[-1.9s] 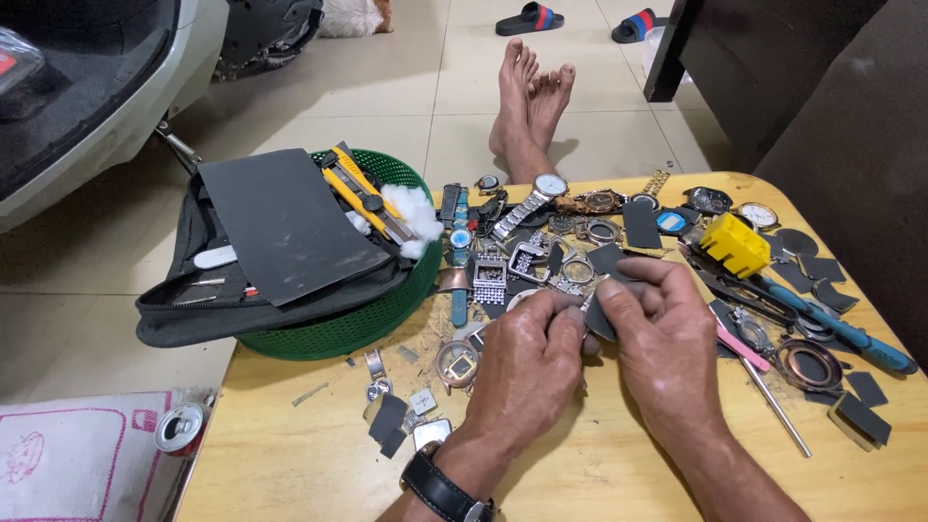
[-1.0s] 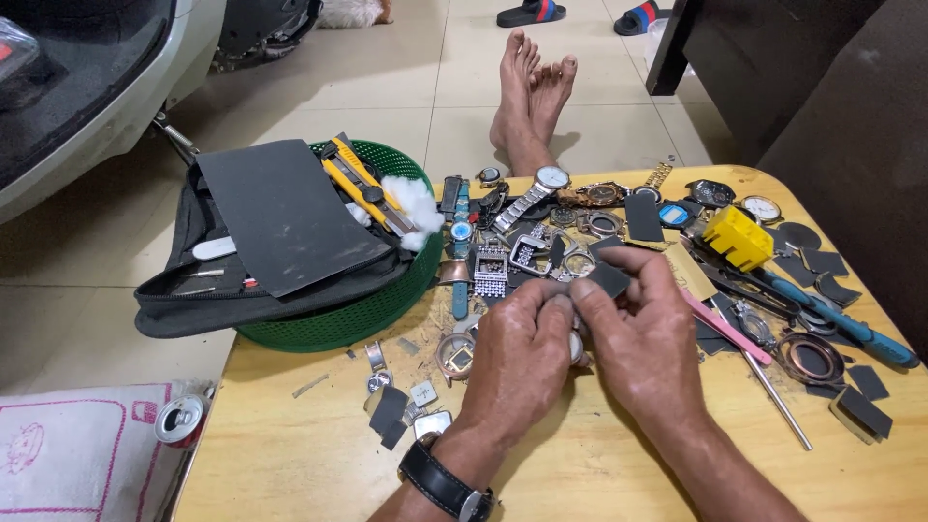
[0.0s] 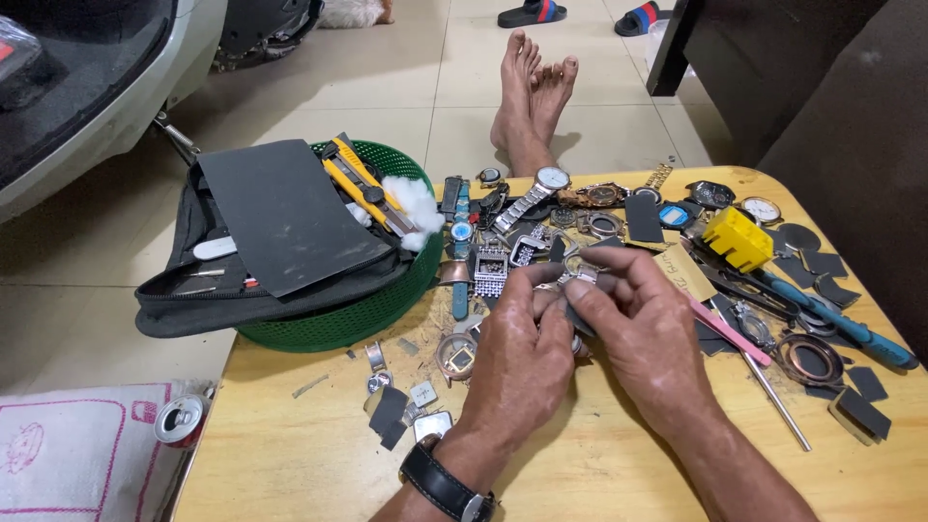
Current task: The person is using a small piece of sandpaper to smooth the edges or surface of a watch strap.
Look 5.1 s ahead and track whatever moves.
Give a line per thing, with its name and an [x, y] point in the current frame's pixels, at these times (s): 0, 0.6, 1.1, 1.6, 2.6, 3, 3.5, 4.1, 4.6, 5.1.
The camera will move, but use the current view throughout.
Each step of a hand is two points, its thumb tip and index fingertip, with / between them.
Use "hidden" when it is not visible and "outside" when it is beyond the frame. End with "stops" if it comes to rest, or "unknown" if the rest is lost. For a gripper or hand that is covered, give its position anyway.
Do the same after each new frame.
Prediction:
small dark sandpaper piece: [579, 315] [580, 319] [580, 317] [598, 286] [579, 316] [589, 312] [585, 316] [583, 317] [595, 297] [596, 298]
left hand: [562, 313]/[561, 269] [562, 323]/[555, 258] [561, 326]/[555, 258] [561, 313]/[548, 259] [554, 323]/[548, 257] [555, 323]/[551, 261] [559, 327]/[555, 260] [557, 329]/[549, 261] [579, 336]/[563, 269] [591, 336]/[553, 258]
right hand: [575, 298]/[584, 257] [580, 301]/[594, 257] [579, 302]/[588, 259] [577, 297]/[588, 260] [580, 302]/[588, 261] [593, 286]/[602, 252] [586, 293]/[590, 253] [583, 295]/[594, 253] [604, 282]/[622, 254] [607, 282]/[626, 250]

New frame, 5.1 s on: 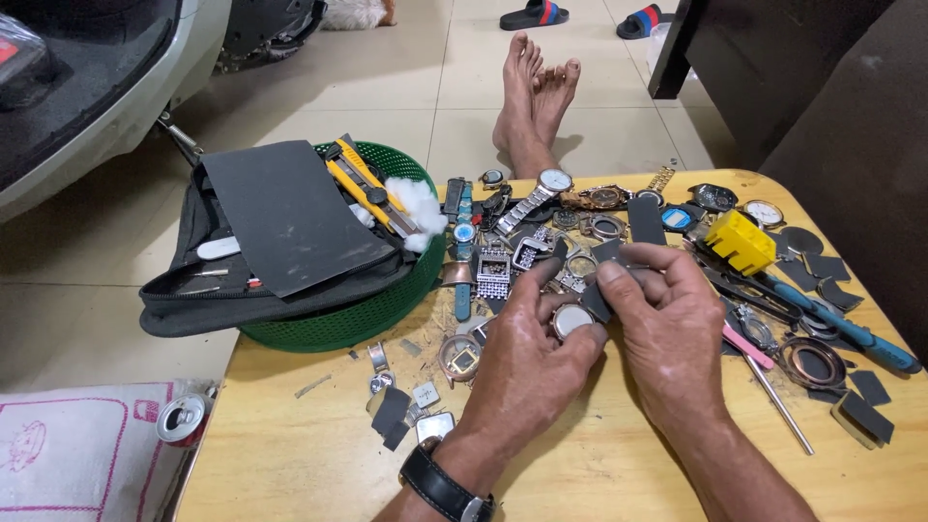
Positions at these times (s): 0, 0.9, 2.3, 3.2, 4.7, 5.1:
small dark sandpaper piece: [597, 297] [587, 309] [606, 298] [596, 293] [582, 312] [583, 310]
left hand: [593, 335]/[554, 257] [583, 345]/[562, 259] [579, 344]/[561, 261] [584, 324]/[592, 309] [559, 312]/[575, 284] [560, 311]/[577, 285]
right hand: [609, 281]/[627, 250] [585, 301]/[599, 258] [609, 278]/[626, 244] [611, 276]/[620, 269] [583, 297]/[587, 286] [587, 291]/[597, 290]

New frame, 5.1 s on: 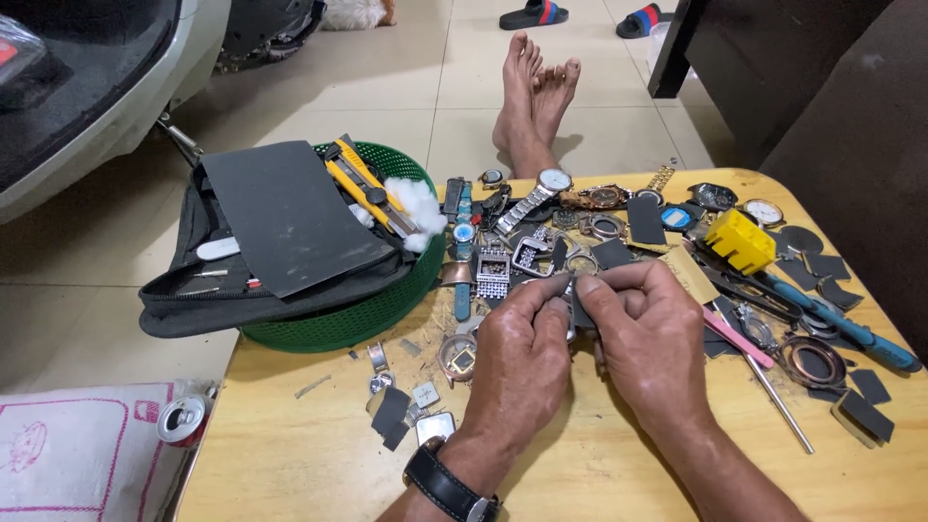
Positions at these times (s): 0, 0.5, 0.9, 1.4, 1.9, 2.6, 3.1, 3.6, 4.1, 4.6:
silver watch with metal link strap: [570, 328] [571, 322] [558, 313] [561, 313] [563, 308] [567, 312] stops
left hand: [559, 310]/[577, 284] [560, 308]/[575, 281] [560, 319]/[553, 252] [568, 322]/[557, 247] [563, 313]/[546, 243] stops
right hand: [587, 290]/[597, 289] [590, 291]/[598, 283] [584, 285]/[595, 278] [587, 281]/[601, 277] [597, 279]/[606, 279] [598, 289]/[593, 277] [599, 291]/[615, 273] [602, 283]/[627, 265] [598, 282]/[624, 265] [592, 284]/[612, 267]

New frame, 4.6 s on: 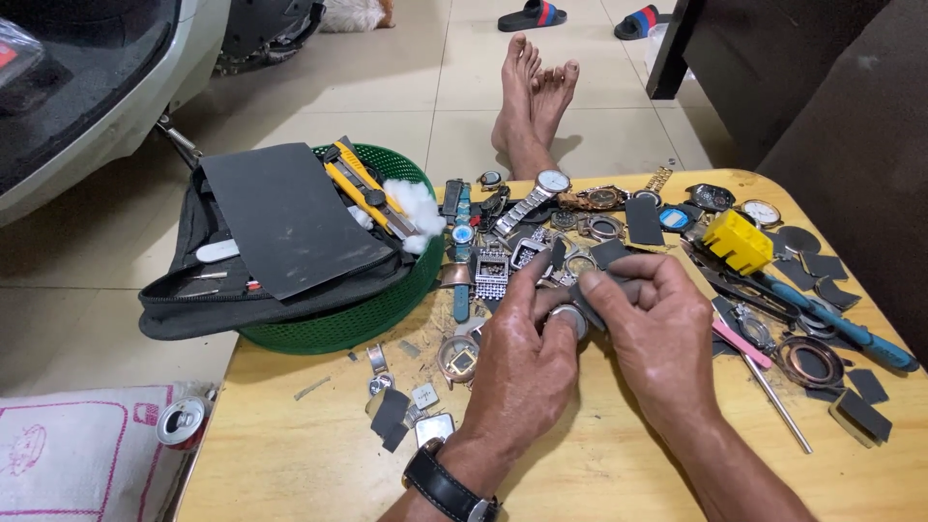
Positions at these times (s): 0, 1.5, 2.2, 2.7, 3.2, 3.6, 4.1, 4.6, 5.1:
small dark sandpaper piece: [589, 303] [593, 302] [593, 309] [605, 310] [603, 305] [602, 305] [602, 297] [613, 290] [602, 314]
silver watch with metal link strap: [570, 319] [568, 321] [562, 322] [591, 334] [582, 310] [581, 309] [584, 309] [594, 313] [584, 317]
left hand: [563, 324]/[548, 249] [559, 325]/[540, 254] [571, 324]/[560, 259] [589, 319]/[585, 306] [572, 320]/[587, 297] [566, 320]/[589, 300] [565, 319]/[597, 303] [583, 326]/[604, 315] [580, 318]/[597, 321]
right hand: [592, 286]/[611, 269] [590, 295]/[605, 283] [595, 292]/[604, 268] [615, 288]/[637, 256] [601, 292]/[602, 279] [602, 292]/[603, 267] [603, 288]/[606, 269] [616, 282]/[621, 262] [600, 297]/[607, 268]

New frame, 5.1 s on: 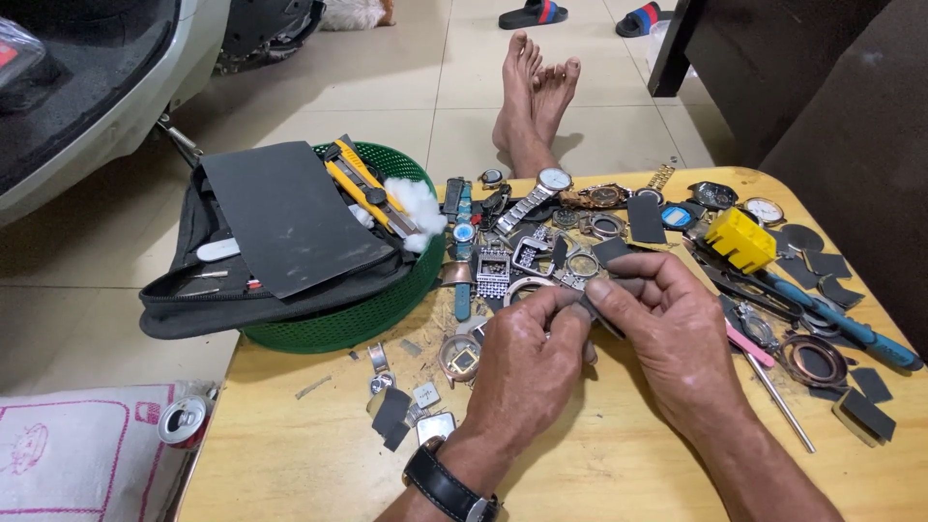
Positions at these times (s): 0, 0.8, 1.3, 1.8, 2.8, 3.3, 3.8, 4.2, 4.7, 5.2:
small dark sandpaper piece: [603, 313] [598, 327] [593, 314] [588, 306] [594, 327] [606, 300] [601, 306] [602, 310] [610, 295] [595, 305]
silver watch with metal link strap: [584, 316] [580, 310] [578, 294] [577, 296] [579, 310] [587, 312] [588, 313] [585, 309] [594, 305] [585, 312]
left hand: [581, 317]/[597, 320] [574, 311]/[589, 313] [572, 301]/[588, 306] [574, 302]/[590, 316] [578, 326]/[602, 289] [583, 328]/[603, 300] [584, 328]/[603, 296] [576, 323]/[593, 295] [590, 314]/[599, 303] [583, 322]/[602, 311]
right hand: [601, 295]/[608, 267] [598, 300]/[604, 262] [591, 299]/[592, 282] [591, 299]/[593, 289] [596, 307]/[609, 265] [606, 292]/[601, 273] [609, 288]/[610, 258] [596, 290]/[607, 259] [610, 278]/[615, 259] [600, 286]/[606, 256]

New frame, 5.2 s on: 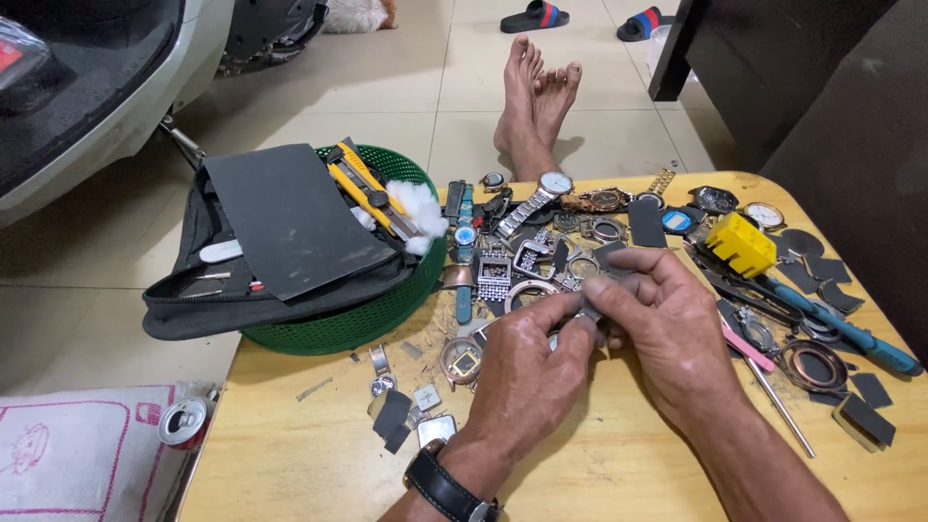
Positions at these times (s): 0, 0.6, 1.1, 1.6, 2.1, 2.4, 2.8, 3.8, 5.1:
small dark sandpaper piece: [596, 307] [595, 304] [597, 304] [597, 300] [603, 297] [582, 320] hidden hidden hidden
silver watch with metal link strap: [586, 315] [585, 306] [584, 307] [582, 303] [589, 305] [525, 267] [538, 270] [560, 285] [522, 265]
left hand: [584, 325]/[603, 314] [583, 317]/[592, 324] [577, 319]/[596, 307] [578, 314]/[594, 298] [582, 316]/[598, 307] [524, 284]/[525, 259] [536, 289]/[540, 267] [557, 300]/[567, 285] [518, 280]/[523, 263]
right hand: [601, 288]/[607, 259] [592, 288]/[592, 281] [593, 292]/[595, 276] [600, 288]/[607, 274] [608, 286]/[616, 272] [585, 304]/[586, 292] [568, 295]/[570, 270] [570, 286]/[547, 245] [549, 306]/[571, 307]

